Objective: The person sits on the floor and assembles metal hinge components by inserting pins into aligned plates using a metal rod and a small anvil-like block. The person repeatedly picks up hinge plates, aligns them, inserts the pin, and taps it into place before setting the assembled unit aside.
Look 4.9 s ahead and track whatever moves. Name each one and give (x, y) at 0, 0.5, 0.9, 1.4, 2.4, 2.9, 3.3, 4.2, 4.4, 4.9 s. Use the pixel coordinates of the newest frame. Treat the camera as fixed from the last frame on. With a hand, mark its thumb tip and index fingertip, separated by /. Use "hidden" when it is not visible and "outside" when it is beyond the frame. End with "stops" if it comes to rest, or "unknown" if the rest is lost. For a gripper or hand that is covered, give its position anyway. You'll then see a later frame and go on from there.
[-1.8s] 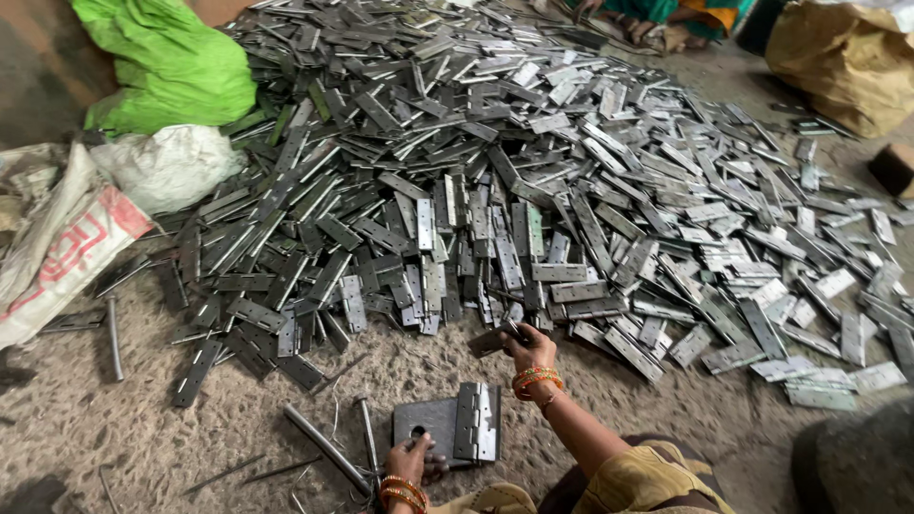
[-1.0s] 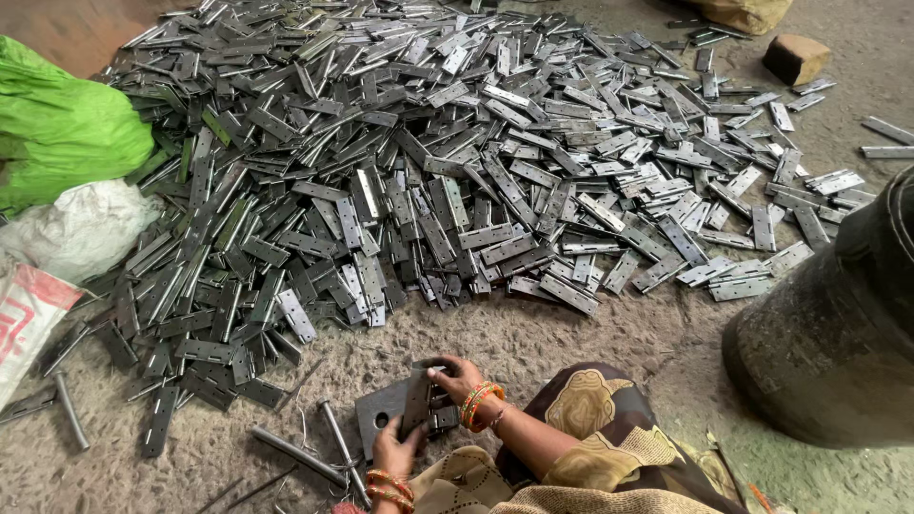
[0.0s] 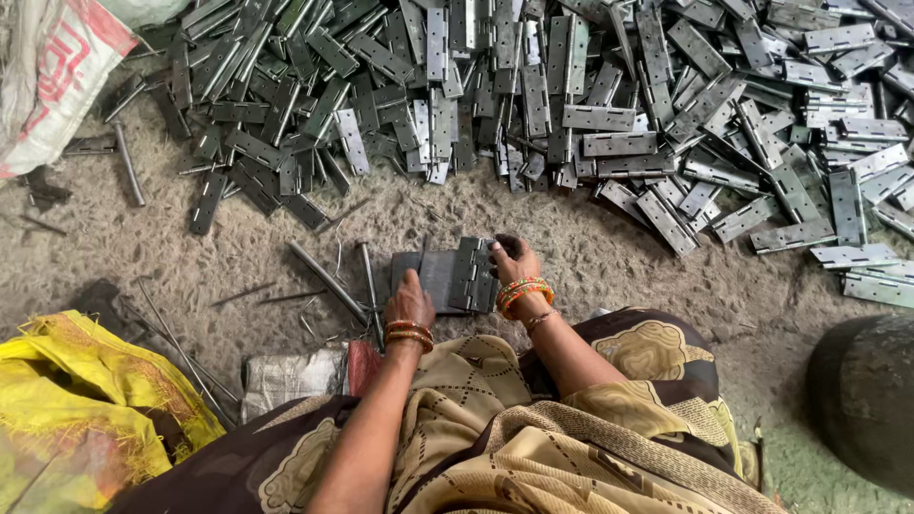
dark steel hinge: (421, 263) (407, 221) (421, 271) (451, 275) (453, 279) (432, 287) (408, 275) (414, 270) stops
left hand: (424, 289)/(416, 282) (414, 254)/(392, 244) (421, 294)/(407, 281) (454, 296)/(433, 288) (430, 310)/(426, 301) (423, 304)/(421, 296) (394, 318)/(387, 290) (347, 306)/(340, 304) (349, 309)/(344, 305) (344, 305)/(333, 304)
right hand: (494, 239)/(496, 234) (497, 251)/(499, 245) (486, 258)/(489, 251) (459, 274)/(462, 270) (451, 287)/(451, 282) (453, 277)/(450, 280) (491, 267)/(505, 266) (472, 276)/(502, 275) (481, 270)/(505, 269) (458, 272)/(467, 255)

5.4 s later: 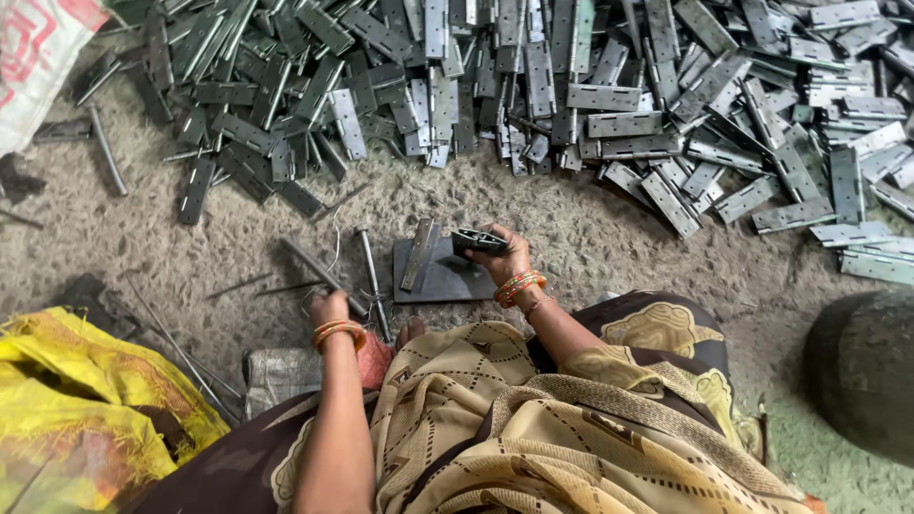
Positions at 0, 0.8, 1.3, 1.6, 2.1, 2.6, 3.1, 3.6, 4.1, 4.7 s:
stack of opened steel hinges: (480, 243) (499, 244) (493, 246) (491, 248) (481, 251) (485, 258) (502, 263) (643, 262) outside hidden
thick metal rod: (323, 276) (384, 204) (366, 165) (338, 208) (420, 217) (460, 257) (331, 275) (353, 268) (346, 274) (346, 274)
left hand: (341, 282)/(336, 288) (408, 262)/(410, 253) (378, 246)/(380, 238) (387, 276)/(393, 254) (415, 287)/(401, 262) (441, 296)/(437, 284) (343, 301)/(334, 300) (366, 300)/(356, 289) (393, 290)/(384, 276) (408, 281)/(396, 270)
right hand: (466, 254)/(474, 237) (463, 252)/(471, 236) (464, 253)/(472, 240) (467, 254)/(474, 240) (463, 254)/(470, 238) (471, 259)/(474, 241) (501, 245)/(507, 250) (649, 224)/(647, 217) outside (475, 258)/(475, 249)

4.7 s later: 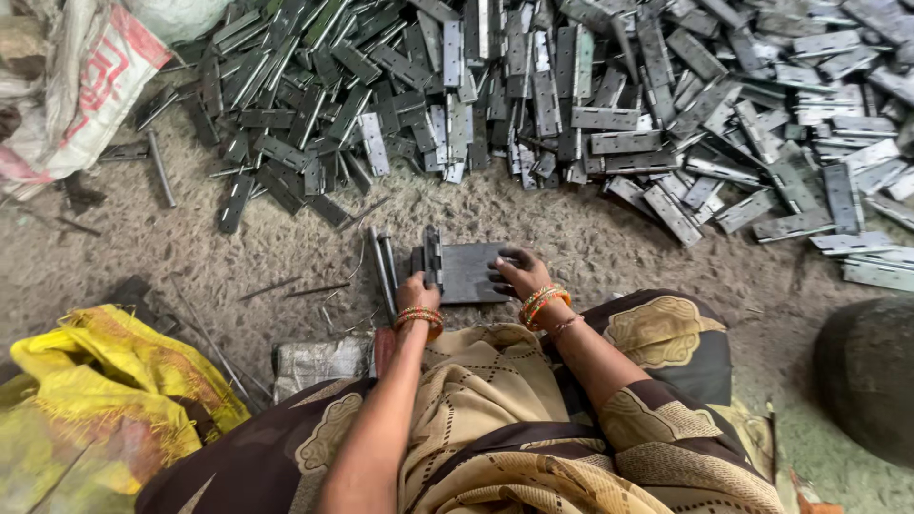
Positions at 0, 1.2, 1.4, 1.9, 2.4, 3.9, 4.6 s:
dark steel hinge: (431, 260) (481, 266) (480, 265) (479, 265) (484, 262) (492, 265) (735, 198)
thick metal rod: (383, 274) (387, 270) (385, 265) (403, 245) (450, 261) (429, 269) (368, 264)
left hand: (434, 284)/(423, 274) (400, 299)/(388, 294) (395, 269)/(398, 279) (433, 247)/(430, 245) (435, 283)/(425, 296) (412, 295)/(404, 306) (385, 302)/(379, 299)
right hand: (499, 258)/(499, 252) (501, 278)/(504, 264) (501, 277)/(504, 265) (501, 276)/(503, 265) (502, 283)/(511, 255) (503, 280)/(517, 278) (749, 272)/(767, 239)

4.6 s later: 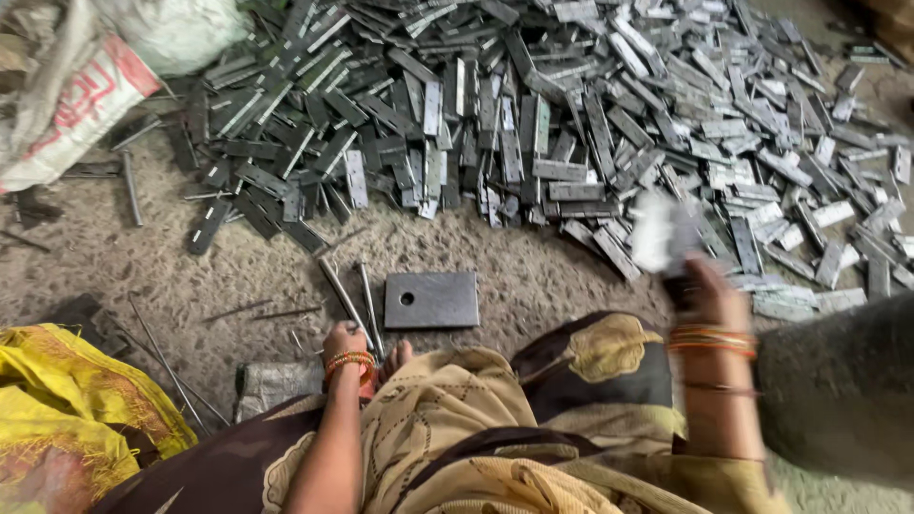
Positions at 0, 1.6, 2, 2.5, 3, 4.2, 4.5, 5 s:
shiny steel hinge: (433, 171) (433, 171) (433, 171) (433, 171) (442, 171) (415, 302) (442, 272) (432, 295)
thick metal rod: (343, 296) (363, 314) (335, 317) stops
left hand: (360, 331)/(354, 329) (408, 347)/(406, 341) (386, 334)/(385, 326) (434, 247)/(425, 235) (450, 203)/(433, 165) (414, 324)/(404, 312) (442, 293)/(435, 291) (432, 315)/(420, 307)

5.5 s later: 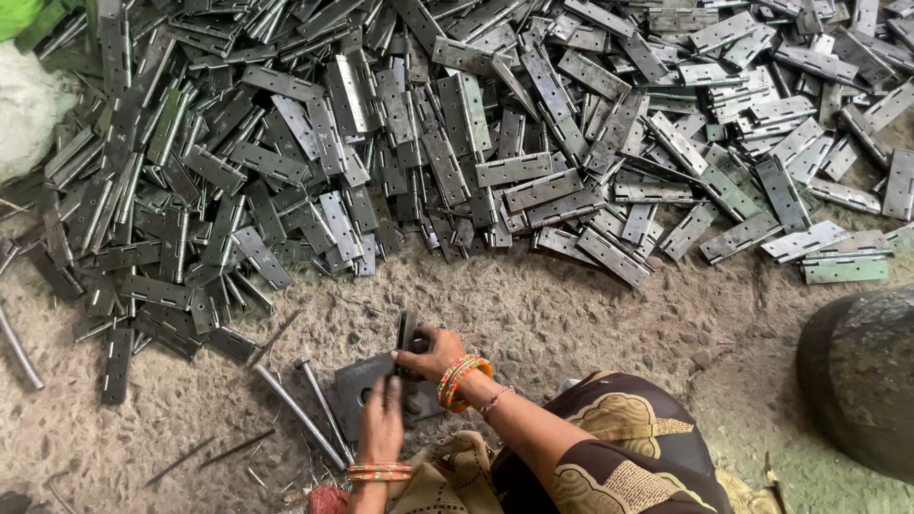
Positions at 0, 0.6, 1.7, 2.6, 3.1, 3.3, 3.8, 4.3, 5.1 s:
shiny steel hinge: (403, 350) (397, 353) (406, 368) (404, 362) (401, 363) (396, 363) (396, 367) (396, 372) (431, 344)
thick metal rod: (300, 415) (300, 415) (286, 402) (394, 361) outside outside (342, 352) (379, 374) (262, 403)
left hand: (397, 382)/(390, 378) (385, 385)/(385, 383) (323, 433)/(299, 434) (384, 404)/(378, 409) outside/(141, 480) (264, 476)/(260, 444) (343, 408)/(338, 417) (368, 418)/(358, 424) (303, 453)/(296, 441)
right hand: (397, 357)/(413, 343) (392, 368)/(391, 355) (415, 392)/(406, 365) (423, 372)/(425, 358) (419, 377)/(424, 364) (419, 375)/(422, 363) (420, 376)/(426, 363) (427, 370)/(431, 362) (438, 364)/(465, 353)

